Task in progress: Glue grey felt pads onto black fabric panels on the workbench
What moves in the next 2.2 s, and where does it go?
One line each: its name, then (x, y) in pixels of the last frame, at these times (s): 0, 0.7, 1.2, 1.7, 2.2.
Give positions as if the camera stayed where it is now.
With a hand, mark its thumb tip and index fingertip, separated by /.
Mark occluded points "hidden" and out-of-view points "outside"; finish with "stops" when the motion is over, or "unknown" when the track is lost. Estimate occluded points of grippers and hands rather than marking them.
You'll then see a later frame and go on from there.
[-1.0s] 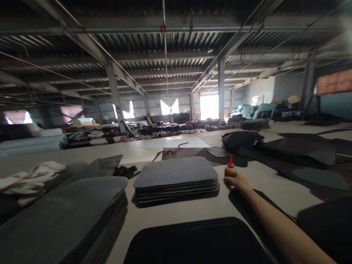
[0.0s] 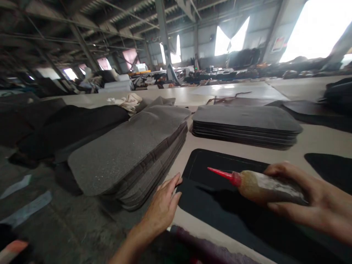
glue bottle with red nozzle: (265, 189) (214, 195) (208, 192) (211, 192) (206, 190)
left hand: (178, 192)/(180, 175) (183, 206)/(184, 186) stops
right hand: (268, 199)/(265, 175) (217, 193)/(212, 187) (213, 190)/(208, 186) (215, 189)/(210, 186) (212, 188)/(207, 184)

